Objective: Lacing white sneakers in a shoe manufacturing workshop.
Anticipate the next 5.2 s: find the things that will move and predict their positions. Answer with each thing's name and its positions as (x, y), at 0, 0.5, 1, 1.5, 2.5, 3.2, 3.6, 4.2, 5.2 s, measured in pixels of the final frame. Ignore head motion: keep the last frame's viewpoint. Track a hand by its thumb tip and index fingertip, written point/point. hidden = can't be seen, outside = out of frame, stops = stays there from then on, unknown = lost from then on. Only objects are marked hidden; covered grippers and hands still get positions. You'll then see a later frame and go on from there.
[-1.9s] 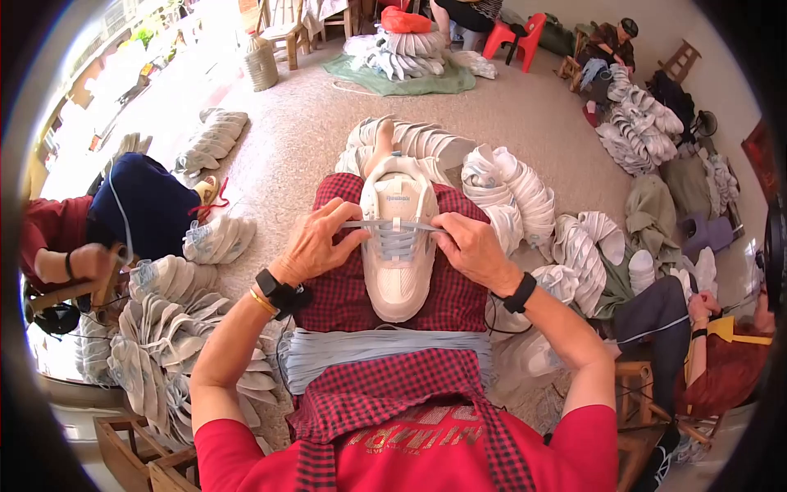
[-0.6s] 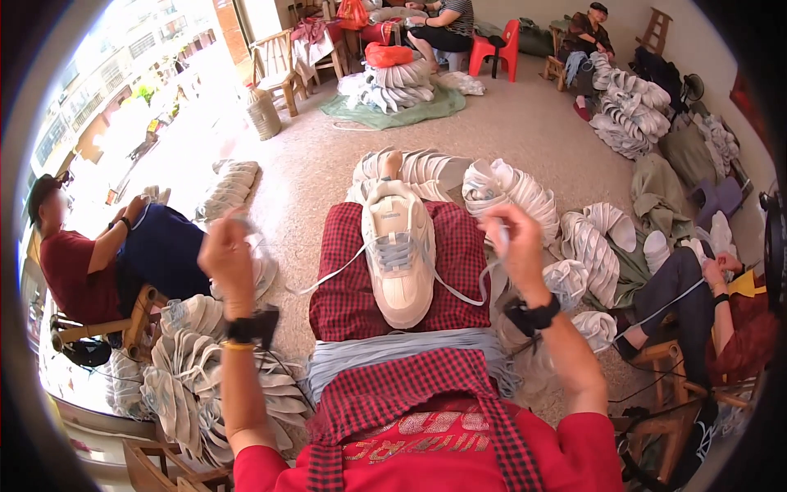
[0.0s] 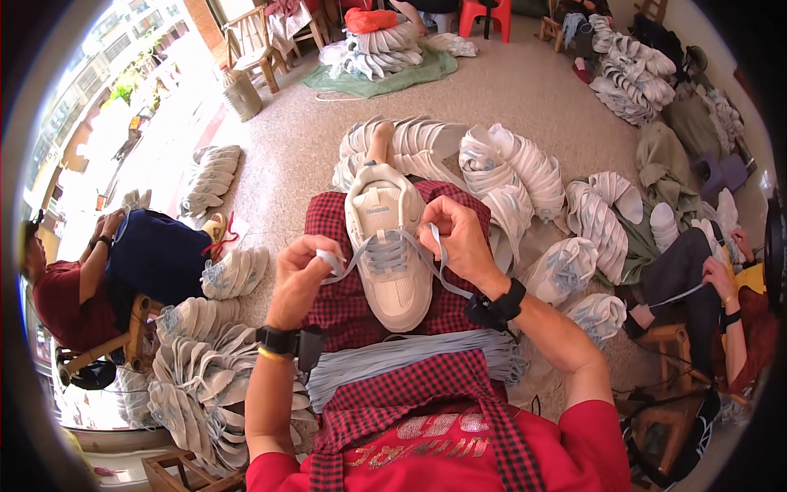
left hand: (325, 252)/(330, 247) (342, 242)/(346, 237) (360, 241)/(361, 236) (370, 239)/(357, 186) (352, 274)/(344, 264) (366, 218)/(364, 205) (396, 217)/(398, 213) (401, 228)/(399, 224) (200, 225)/(201, 214)
right hand: (418, 232)/(424, 226) (425, 230)/(418, 214) (384, 210)/(372, 202) (381, 227)/(380, 214) (431, 210)/(429, 196) (421, 218)/(413, 190) (418, 238)/(409, 207) (421, 233)/(416, 208) (416, 199)/(414, 199)

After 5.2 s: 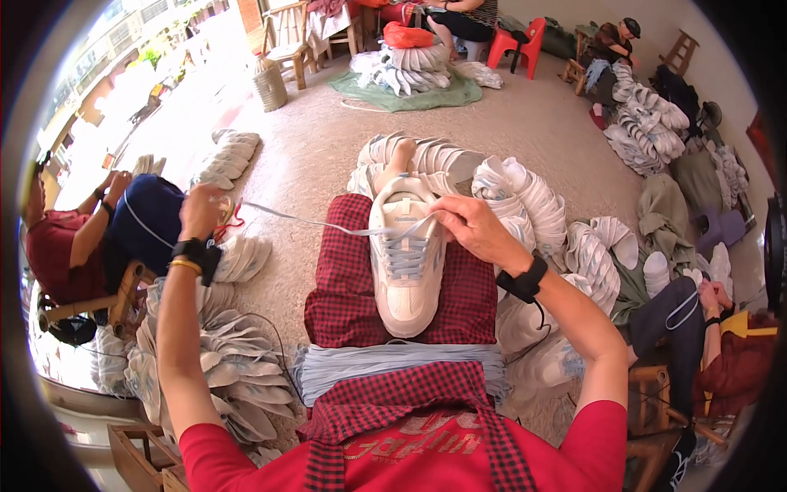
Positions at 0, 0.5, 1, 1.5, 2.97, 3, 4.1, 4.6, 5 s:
white sneaker upper with blue trim: (406, 258) (407, 259) (409, 258) (406, 258) (406, 258) (406, 259) (407, 254) (404, 270) (359, 271)
light blue shoelace: (403, 248) (408, 250) (407, 250) (406, 249) (403, 254) (403, 254) (411, 251) (399, 256) (351, 258)
left hand: (215, 201)/(217, 190) (386, 236)/(373, 225) (345, 236)/(336, 231) (369, 237)/(372, 222) (354, 217)/(361, 208) (364, 221)/(371, 214) (375, 231)/(379, 217) (359, 224)/(378, 222) (332, 237)/(332, 230)
right hand: (437, 214)/(434, 214) (463, 219)/(467, 222) (470, 239)/(471, 232) (530, 192)/(520, 182) (440, 232)/(442, 229) (438, 231)/(440, 229) (440, 228)/(438, 207) (405, 224)/(403, 220) (365, 218)/(364, 214)

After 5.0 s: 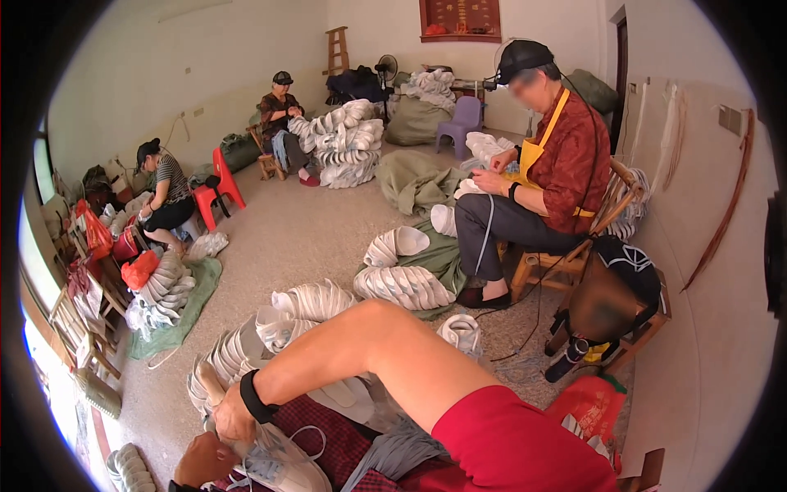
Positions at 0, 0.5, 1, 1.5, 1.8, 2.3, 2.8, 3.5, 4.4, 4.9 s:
white sneaker upper with blue trim: (277, 465) (289, 447) (287, 447) (286, 452) (285, 442) (273, 441) (283, 437) (277, 440) (281, 439) (266, 452)
light blue shoelace: (263, 461) (275, 442) (277, 440) (270, 448) (273, 434) (259, 437) (276, 434) (269, 435) (270, 431) (255, 445)
left hand: (233, 461)/(230, 457) (248, 431)/(242, 433) (257, 436)/(258, 436) (210, 421)/(224, 417) (223, 406)/(239, 399) (209, 419)/(218, 411) (210, 431)/(227, 423) (231, 453)/(212, 436) (221, 437)/(220, 438) (141, 465)/(151, 456)
right hand: (244, 426)/(242, 423) (229, 404)/(234, 403) (223, 392)/(225, 400) (250, 433)/(242, 423) (257, 419)/(258, 420) (243, 412)/(240, 404) (271, 355)/(267, 365) (287, 395)/(250, 379) (263, 403)/(257, 404) (244, 346)/(248, 365)

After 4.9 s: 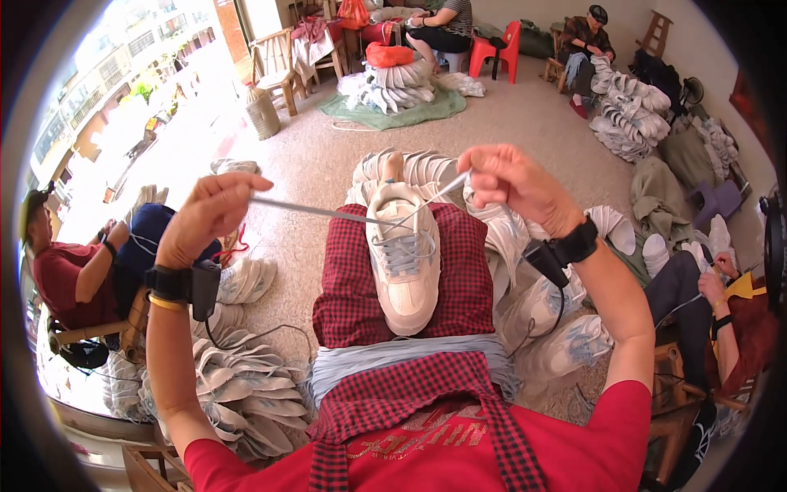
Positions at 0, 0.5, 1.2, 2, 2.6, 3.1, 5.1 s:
white sneaker upper with blue trim: (403, 260) (401, 284) (404, 270) stops
light blue shoelace: (400, 246) (395, 267) (399, 251) (403, 250) (401, 251) (399, 251) (402, 258)
left hand: (247, 188)/(267, 188) (394, 83)/(420, 73) (350, 50)/(378, 47) (383, 247)/(377, 245) (370, 240)/(375, 231) (351, 219)/(357, 207) (396, 226)/(404, 223)
right hand: (476, 161)/(460, 179) (448, 72)/(411, 66) (440, 38)/(431, 40) (435, 223)/(408, 214) (436, 224)/(409, 214) (423, 223)/(411, 216) (427, 226)/(427, 220)

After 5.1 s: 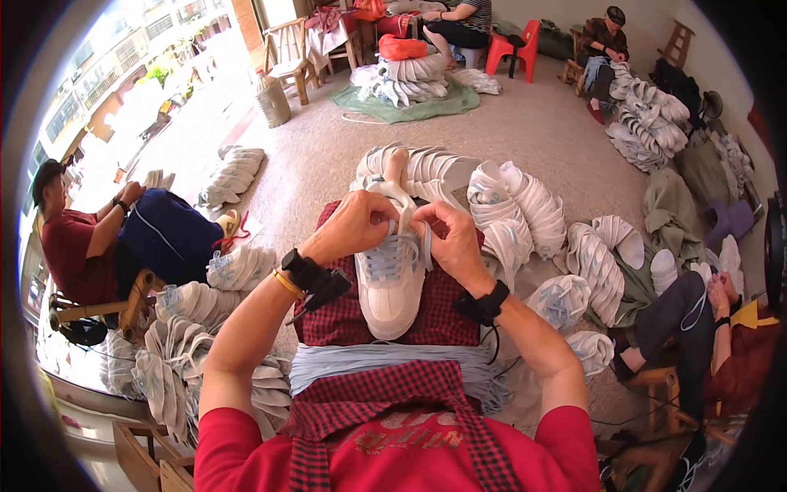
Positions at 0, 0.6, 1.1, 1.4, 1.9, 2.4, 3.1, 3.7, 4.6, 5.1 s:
white sneaker upper with blue trim: (391, 264) (392, 265) (393, 262) (387, 262) (388, 263) (388, 266) (387, 261) (462, 176) (496, 267) (516, 238)
light blue shoelace: (389, 257) (392, 256) (387, 251) (387, 253) (392, 253) (390, 258) (388, 248) (485, 160) (532, 235) (542, 215)
stack of unlaced white sneaker uppers: hidden hidden hidden hidden hidden hidden hidden (392, 266) (395, 260) (181, 229)
left hand: (384, 224)/(393, 221) (391, 228)/(402, 223) (317, 201)/(325, 195) (345, 227)/(350, 222) (361, 234)/(362, 230) (369, 228)/(362, 228) (346, 229)/(354, 231) (338, 246)/(346, 230) (388, 200)/(388, 191) (226, 230)/(245, 208)
right hand: (416, 226)/(417, 219) (410, 225)/(413, 214) (418, 233)/(415, 212) (449, 208)/(423, 190) (385, 223)/(374, 209) (377, 230)/(368, 214) (438, 195)/(434, 188) (493, 147)/(479, 146) (533, 227)/(514, 216) (550, 218)/(527, 203)

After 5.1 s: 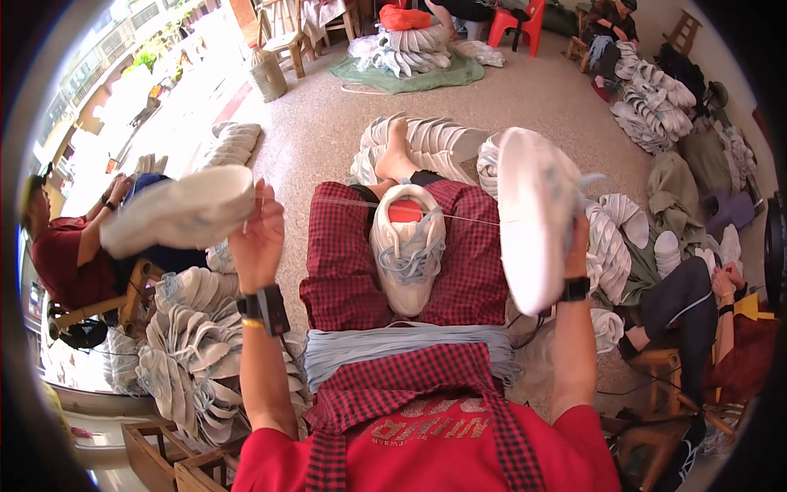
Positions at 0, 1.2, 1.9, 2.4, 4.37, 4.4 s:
stack of unlaced white sneaker uppers: (182, 212) (410, 238) (417, 234) stops
left hand: (231, 209)/(252, 184) (398, 175)/(401, 180) (429, 219)/(402, 168) (434, 212)/(408, 172) (301, 148)/(244, 122) (315, 155)/(258, 120)
right hand: (574, 198)/(550, 181) (470, 210)/(474, 176) (435, 227)/(439, 188) (445, 212)/(443, 181) (464, 200)/(457, 176) (463, 202)/(455, 178)

